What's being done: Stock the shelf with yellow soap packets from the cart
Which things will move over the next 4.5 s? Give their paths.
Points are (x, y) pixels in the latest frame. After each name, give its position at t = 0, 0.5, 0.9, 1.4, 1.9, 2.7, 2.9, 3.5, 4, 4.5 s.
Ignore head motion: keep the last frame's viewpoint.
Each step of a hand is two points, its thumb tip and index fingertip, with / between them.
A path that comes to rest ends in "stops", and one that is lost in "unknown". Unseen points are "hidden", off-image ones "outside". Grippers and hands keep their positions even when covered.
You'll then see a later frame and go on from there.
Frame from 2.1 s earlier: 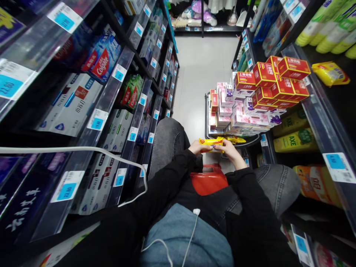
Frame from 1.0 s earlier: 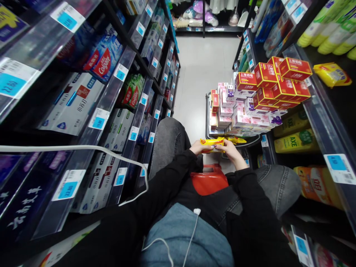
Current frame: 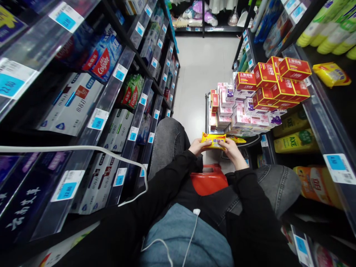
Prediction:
left hand: (214, 142)/(213, 141) (207, 132)/(212, 138) (202, 130)/(210, 138) (210, 143)/(207, 133) (213, 146)/(210, 142) (214, 147)/(212, 144) stops
right hand: (218, 142)/(217, 140) (220, 141)/(218, 139) (218, 143)/(218, 138) (220, 140)/(222, 136) (214, 145)/(216, 144) (213, 146)/(214, 145) (213, 148)/(213, 144) (213, 147)/(213, 144) (213, 147)/(213, 144) (214, 144)/(214, 145)

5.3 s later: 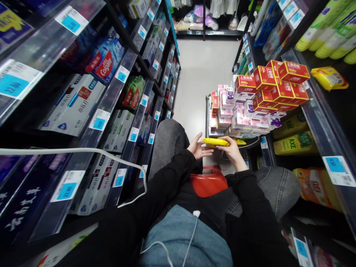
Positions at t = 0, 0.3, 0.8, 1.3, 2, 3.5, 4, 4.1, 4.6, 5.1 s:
left hand: (204, 132)/(211, 142) (210, 144)/(210, 137) (213, 146)/(211, 135) (213, 141)/(211, 142) (212, 144)/(211, 141) (211, 146)/(210, 137) (213, 147)/(212, 144) (213, 147)/(211, 145) (213, 148)/(210, 144) (214, 145)/(210, 145)
right hand: (216, 147)/(218, 140) (219, 148)/(218, 138) (220, 143)/(218, 142) (219, 143)/(217, 141) (219, 144)/(219, 140) (224, 141)/(222, 135) (215, 147)/(218, 144) (215, 147)/(217, 144) (215, 148)/(217, 142) (216, 144)/(216, 144)

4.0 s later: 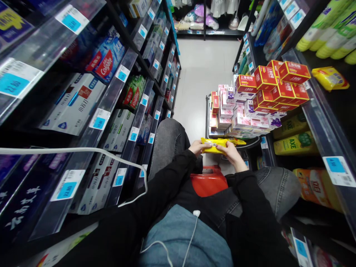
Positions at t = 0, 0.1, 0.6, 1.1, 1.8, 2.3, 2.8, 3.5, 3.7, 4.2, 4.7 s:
left hand: (214, 146)/(212, 144) (213, 147)/(211, 145) (213, 148)/(211, 143) (214, 144)/(210, 145) (203, 132)/(212, 140) (212, 148)/(213, 139) (213, 144)/(213, 141) (213, 143)/(211, 143) (213, 145)/(211, 142) (213, 146)/(211, 142) (213, 145)/(209, 134)
right hand: (215, 146)/(218, 144) (215, 147)/(217, 144) (215, 148)/(217, 142) (216, 143)/(216, 144) (218, 145)/(220, 139) (228, 141)/(223, 135) (221, 142)/(220, 142) (219, 143)/(219, 144) (219, 144)/(219, 141) (219, 145)/(220, 141) (219, 141)/(220, 143)

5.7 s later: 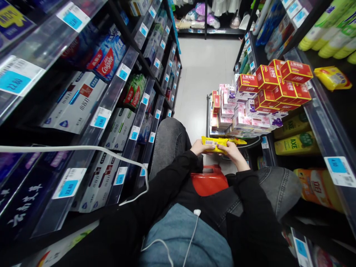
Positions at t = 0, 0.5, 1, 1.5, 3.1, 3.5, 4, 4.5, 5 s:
yellow soap packet: (215, 145) (221, 143) (243, 140) hidden hidden hidden hidden hidden hidden
yellow soap packet: hidden hidden hidden (238, 139) (212, 145) (212, 146) (213, 144) stops
left hand: (217, 148)/(215, 144) (218, 150)/(215, 145) (215, 151)/(214, 149) (214, 151)/(214, 149) (209, 141)/(211, 139) (212, 142)/(210, 144) (208, 137)/(211, 142) (214, 145)/(211, 141) (214, 145)/(211, 141)
right hand: (215, 148)/(217, 145) (223, 146)/(226, 143) (249, 143)/(248, 139) (242, 142)/(239, 136) (215, 135)/(214, 140) (210, 142)/(211, 145) (214, 150)/(213, 140) (216, 143)/(216, 141) (217, 143)/(217, 142)

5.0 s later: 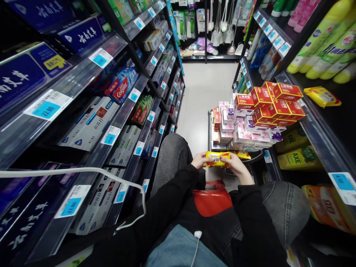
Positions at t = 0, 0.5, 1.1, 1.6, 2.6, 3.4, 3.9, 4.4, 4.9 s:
left hand: (217, 160)/(214, 156) (217, 161)/(214, 156) (216, 161)/(214, 157) (216, 160)/(214, 157) (216, 161)/(214, 157) (209, 147)/(216, 157) (215, 160)/(212, 149) (217, 162)/(211, 156) (216, 158)/(211, 156)

